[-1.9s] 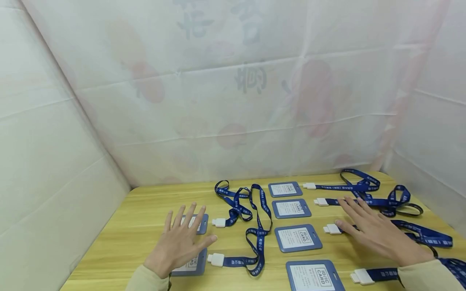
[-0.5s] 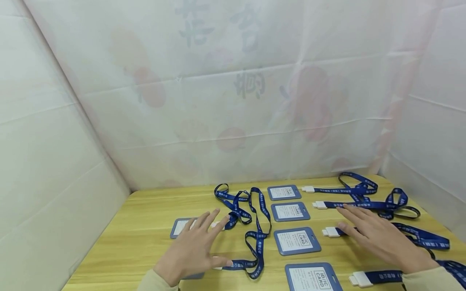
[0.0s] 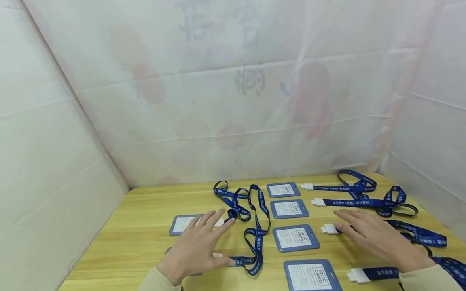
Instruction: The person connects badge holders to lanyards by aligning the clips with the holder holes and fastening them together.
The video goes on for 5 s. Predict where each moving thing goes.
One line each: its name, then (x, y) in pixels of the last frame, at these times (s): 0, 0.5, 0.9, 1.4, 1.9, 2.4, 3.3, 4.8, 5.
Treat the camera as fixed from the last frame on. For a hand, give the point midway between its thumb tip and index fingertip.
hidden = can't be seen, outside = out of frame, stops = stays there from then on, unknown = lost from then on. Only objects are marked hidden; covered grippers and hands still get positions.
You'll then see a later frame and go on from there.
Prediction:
left hand: (238, 242) (240, 245) (246, 249) (257, 254) (263, 260) (267, 264) (282, 272) (305, 284) (308, 290)
right hand: (341, 220) (341, 229) (341, 237) (346, 243) (346, 249) (347, 259) (353, 270) (356, 283) (354, 282)

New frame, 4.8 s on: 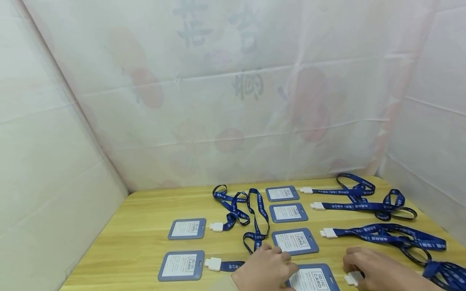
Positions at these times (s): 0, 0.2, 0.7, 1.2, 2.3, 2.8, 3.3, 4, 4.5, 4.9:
blue ID badge holder: (312, 279) (311, 278) (310, 275) (305, 268) (303, 264) stops
blue lanyard with white clip: (439, 272) (437, 272) (433, 271) (430, 270) (427, 268) (426, 268) (426, 269) (427, 270) (426, 270) (431, 272)
left hand: (304, 288) outside outside (304, 285) (301, 277) (300, 277) stops
right hand: (356, 287) (354, 286) (348, 281) (342, 276) (335, 269) (334, 269) unknown

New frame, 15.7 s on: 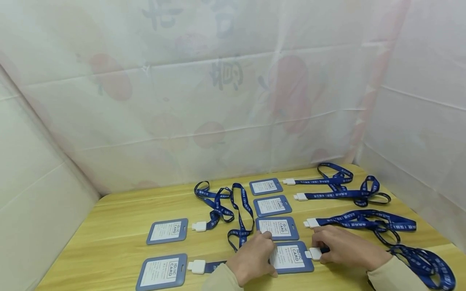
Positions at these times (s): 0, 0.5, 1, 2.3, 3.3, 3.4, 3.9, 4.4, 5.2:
left hand: (282, 269) (284, 270) (283, 246) (282, 235) stops
right hand: (320, 260) (322, 259) (320, 249) (316, 235) (313, 231) (313, 231) (314, 230) (313, 229) (314, 226)

